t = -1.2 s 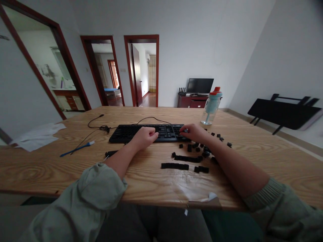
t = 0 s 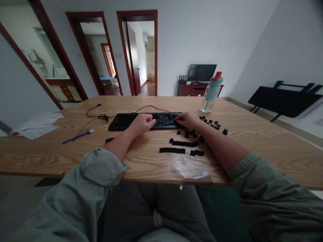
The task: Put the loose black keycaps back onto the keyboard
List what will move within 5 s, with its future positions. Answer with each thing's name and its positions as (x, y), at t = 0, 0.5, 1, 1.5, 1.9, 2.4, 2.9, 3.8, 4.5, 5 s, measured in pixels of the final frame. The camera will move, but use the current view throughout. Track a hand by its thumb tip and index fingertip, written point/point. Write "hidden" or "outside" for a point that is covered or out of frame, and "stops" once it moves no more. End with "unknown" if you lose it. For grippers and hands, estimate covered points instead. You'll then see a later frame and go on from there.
black keycap: (171, 141) (171, 141) (171, 141) (175, 142) (171, 132) (169, 119) (170, 120) (178, 120) stops
left hand: (156, 121)/(146, 124) (156, 121)/(147, 125) (166, 128)/(157, 129) (172, 141)/(168, 139) (170, 133)/(169, 131) (168, 121)/(168, 121) (170, 123)/(169, 122) (166, 124)/(168, 123) stops
right hand: (178, 121)/(174, 121) (178, 124)/(174, 122) (178, 122)/(174, 121) (178, 121)/(174, 120) (181, 123)/(175, 121) (174, 124)/(170, 119) (171, 121)/(169, 120) (177, 121)/(178, 121) stops

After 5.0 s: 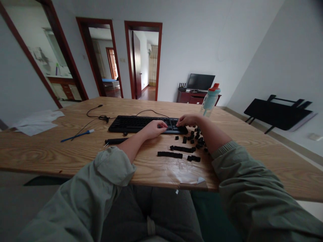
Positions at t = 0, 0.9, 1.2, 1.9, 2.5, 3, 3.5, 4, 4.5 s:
black keycap: (172, 147) (172, 147) (172, 147) (172, 147) (171, 144) (169, 123) (179, 122) (181, 124) (180, 125)
left hand: (166, 129)/(167, 128) (166, 130)/(167, 130) (167, 130)/(168, 130) (172, 142)/(172, 140) (169, 145)/(169, 144) (168, 125)/(166, 127) (165, 121)/(165, 122) (165, 124)/(165, 124) (164, 126)/(164, 126)
right hand: (175, 127)/(178, 127) (176, 127)/(178, 127) (176, 127)/(178, 126) (186, 125)/(186, 125) (179, 129)/(179, 130) (171, 128)/(168, 124) (180, 123)/(179, 121) (181, 126)/(180, 125) (181, 126)/(179, 124)

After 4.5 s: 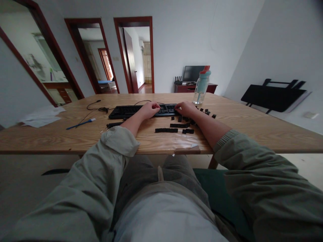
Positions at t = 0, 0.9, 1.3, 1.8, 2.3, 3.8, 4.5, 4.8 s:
black keycap: (172, 125) (175, 126) (171, 118) (164, 107) (167, 104) stops
left hand: (160, 109)/(160, 110) (171, 129)/(173, 126) (170, 120)/(171, 119) (164, 110)/(163, 108) (169, 105)/(168, 105) (162, 107)/(164, 106) stops
right hand: (176, 110)/(175, 109) (180, 111)/(176, 109) (180, 109)/(175, 108) (178, 109)/(174, 107) (168, 107)/(168, 104) (170, 108)/(168, 108) stops

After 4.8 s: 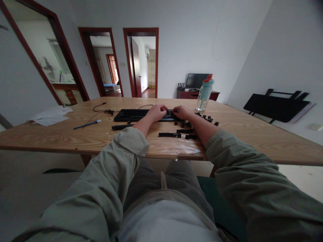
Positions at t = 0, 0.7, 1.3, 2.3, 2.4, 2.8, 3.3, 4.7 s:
right hand: (174, 113)/(172, 113) (175, 114)/(172, 114) (175, 115)/(172, 114) (178, 125)/(176, 123) (178, 125)/(175, 123) (175, 123)/(173, 123) (180, 118)/(176, 119) (179, 110)/(178, 108)

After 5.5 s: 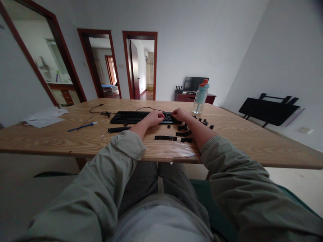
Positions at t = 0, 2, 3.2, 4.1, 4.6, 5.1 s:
black keycap: (178, 134) (179, 133) (167, 110) (176, 115) stops
left hand: (162, 119)/(165, 119) (176, 133)/(178, 132) (166, 111)/(166, 110) (163, 111)/(164, 108) (163, 111)/(164, 110) (164, 111)/(165, 112)
right hand: (172, 116)/(171, 116) (173, 121)/(172, 120) (168, 111)/(166, 106) (176, 116)/(175, 115) (178, 119)/(174, 117) (177, 119)/(175, 118)

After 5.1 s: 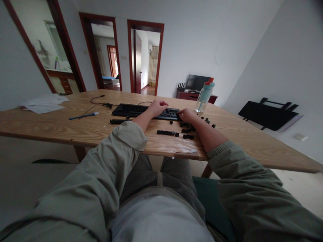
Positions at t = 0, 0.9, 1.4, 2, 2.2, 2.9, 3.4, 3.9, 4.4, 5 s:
left hand: (167, 107)/(168, 108) (167, 109)/(169, 110) (167, 110)/(169, 110) (167, 111)/(169, 111) (167, 111)/(168, 111) (167, 112)/(168, 112) (167, 113)/(168, 113) stops

